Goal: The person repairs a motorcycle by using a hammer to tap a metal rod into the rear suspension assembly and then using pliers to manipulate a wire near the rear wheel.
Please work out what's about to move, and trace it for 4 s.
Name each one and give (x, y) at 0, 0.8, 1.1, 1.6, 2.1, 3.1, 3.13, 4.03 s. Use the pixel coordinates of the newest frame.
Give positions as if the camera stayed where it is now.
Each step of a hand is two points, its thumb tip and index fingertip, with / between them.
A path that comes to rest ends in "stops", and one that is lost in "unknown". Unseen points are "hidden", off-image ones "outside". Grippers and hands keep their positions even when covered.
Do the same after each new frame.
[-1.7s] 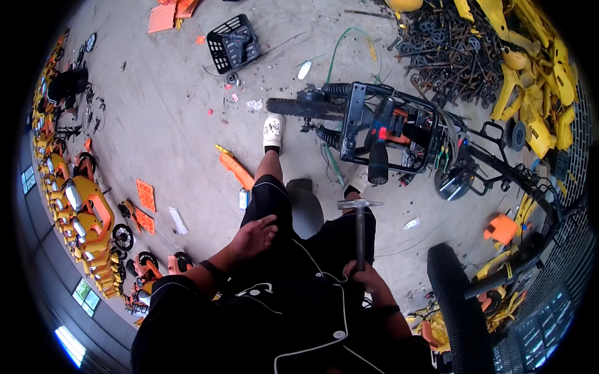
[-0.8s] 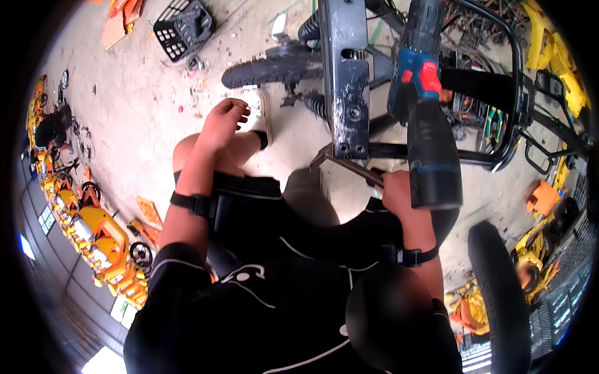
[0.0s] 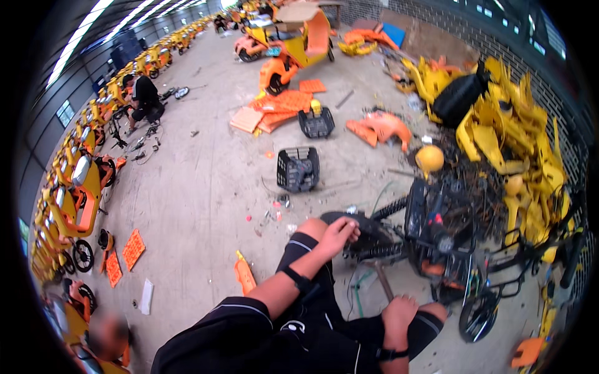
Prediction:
metal hammer: (385, 281) (390, 295) (389, 297) (392, 293) (403, 298) (410, 305) (409, 303) (385, 291)
left hand: (352, 223)/(357, 226) (303, 208)/(307, 203) (262, 176)/(270, 166) (374, 296)/(393, 291) (347, 271)/(351, 261) (314, 289)/(328, 283) (313, 289)/(327, 283) (309, 272)/(323, 270)
right hand: (394, 306)/(397, 302) (403, 317)/(406, 313) (399, 314)/(398, 313) (386, 309)/(388, 313) (394, 297)/(391, 300) (414, 303)/(403, 308) (413, 301)/(402, 306) (375, 294)/(371, 298)

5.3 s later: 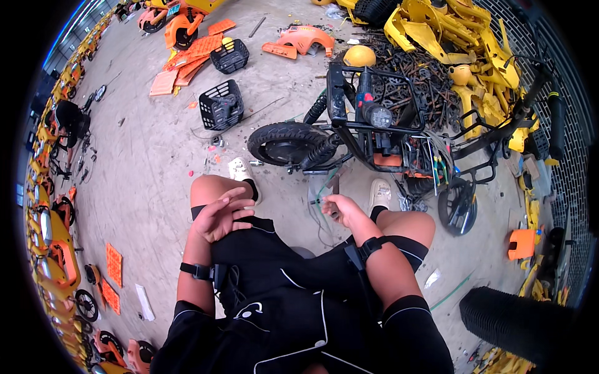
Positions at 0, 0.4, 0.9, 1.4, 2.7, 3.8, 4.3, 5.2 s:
metal hammer: (335, 194) (334, 180) (333, 181) (335, 178) (339, 179) (338, 175) (340, 178) (351, 191)
right hand: (325, 198)/(324, 203) (323, 192)/(322, 198) (323, 195)/(321, 201) (325, 195)/(328, 200) (332, 192)/(334, 194) (335, 189)/(342, 189) (334, 191)/(338, 191) (347, 205)/(351, 206)

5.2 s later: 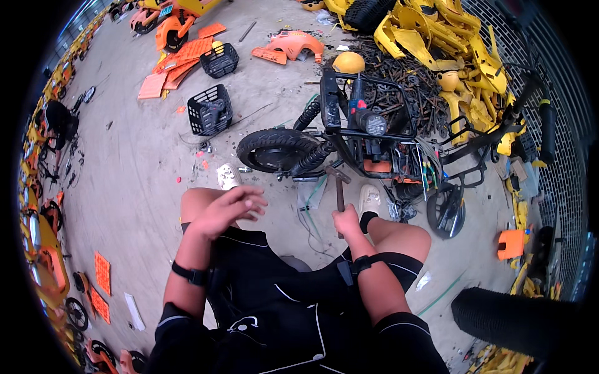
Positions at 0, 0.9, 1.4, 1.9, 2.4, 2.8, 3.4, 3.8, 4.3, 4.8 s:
metal hammer: (340, 197) (338, 182) (342, 183) (335, 190) (333, 195) (336, 188) (335, 184) (336, 181) (348, 179) (348, 185)
left hand: (253, 200)/(262, 191) (292, 189)/(296, 182) (297, 185)/(298, 179) (299, 173)/(299, 168) (300, 175)/(300, 169) (298, 176)/(299, 170) (296, 177)/(297, 172) (300, 176)/(301, 170) (298, 176)/(299, 170) (290, 180)/(291, 174)
right hand: (337, 212)/(340, 212) (340, 211)/(345, 201) (342, 212)/(350, 205) (334, 214)/(342, 213) (326, 215)/(332, 213) (333, 209)/(336, 208) (331, 198)/(337, 207) (333, 196)/(338, 202) (353, 190)/(360, 192) (356, 199)/(363, 200)

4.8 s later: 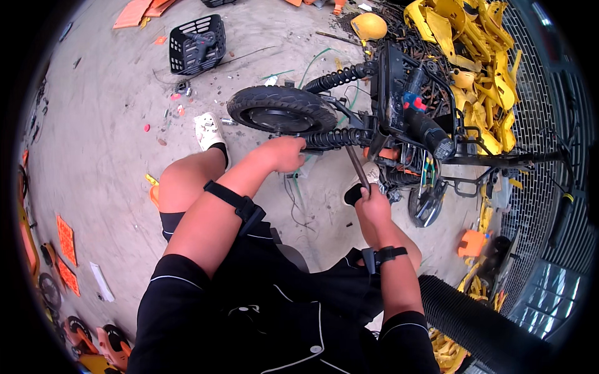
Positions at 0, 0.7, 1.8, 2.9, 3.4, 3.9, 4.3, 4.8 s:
metal hammer: (359, 170) (351, 169) (371, 166) (364, 166) (356, 169) (350, 172) (339, 172) (327, 169)
left hand: (302, 159)/(302, 149) (306, 157)/(306, 147) (308, 164)/(308, 153) (308, 165)/(307, 155) (310, 166)/(309, 155) (308, 160)/(309, 149) (312, 162)/(312, 152) (323, 161)/(324, 151)
right hand: (365, 189)/(371, 190) (350, 190)/(358, 194) (379, 182)/(385, 182) (374, 185)/(379, 184) (360, 193)/(367, 192) (349, 191)/(349, 200) (331, 188)/(331, 197) (314, 181)/(313, 189)

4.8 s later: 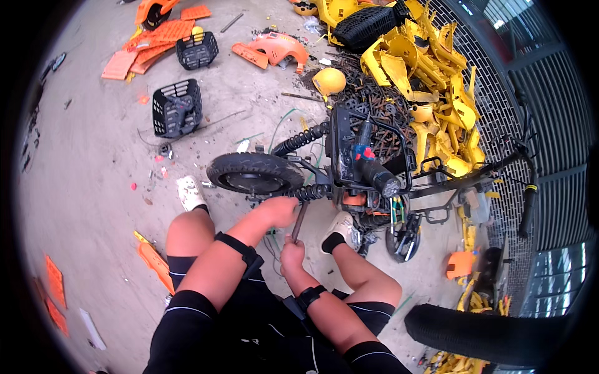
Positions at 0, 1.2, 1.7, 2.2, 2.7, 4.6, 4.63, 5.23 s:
metal hammer: (299, 223) (319, 220) (326, 219) (325, 220) (298, 223) (305, 226) (306, 226) (322, 219)
left hand: (292, 215)/(293, 207) (283, 213)/(283, 204) (279, 217)/(279, 208) (278, 219)/(278, 210) (279, 213)/(279, 205) (282, 211)/(281, 204) (282, 211)/(282, 204) (276, 214)/(277, 206)
right hand: (288, 234)/(287, 242) (319, 242)/(321, 246) (331, 237)/(331, 242) (330, 238)/(330, 245) (287, 234)/(287, 242) (296, 242)/(297, 250) (299, 243)/(302, 250) (329, 236)/(330, 245)

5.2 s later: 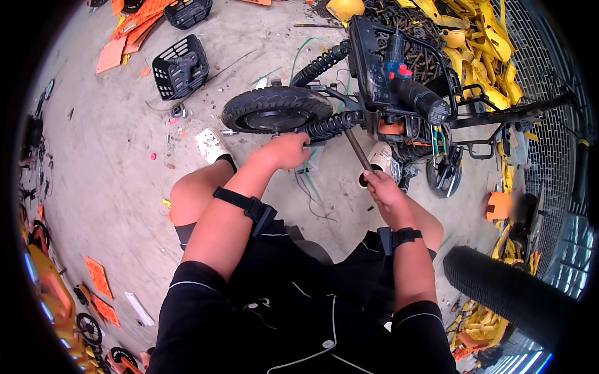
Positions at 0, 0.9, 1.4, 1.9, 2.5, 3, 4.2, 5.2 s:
metal hammer: (358, 152) (349, 156) (365, 156) (351, 162) (325, 164) (359, 158) (341, 167) (351, 162)
left hand: (304, 151)/(305, 143) (294, 149)/(294, 140) (283, 157)/(283, 148) (293, 160)/(293, 151) (300, 162)/(300, 151) (296, 159)/(296, 149) (296, 153)/(296, 144) (317, 157)/(317, 147)
right hand: (367, 172)/(370, 182) (347, 177)/(348, 186) (375, 178)/(379, 184) (353, 186)/(357, 198) (304, 185)/(304, 194) (371, 182)/(376, 183) (321, 193)/(322, 201) (345, 189)/(350, 197)

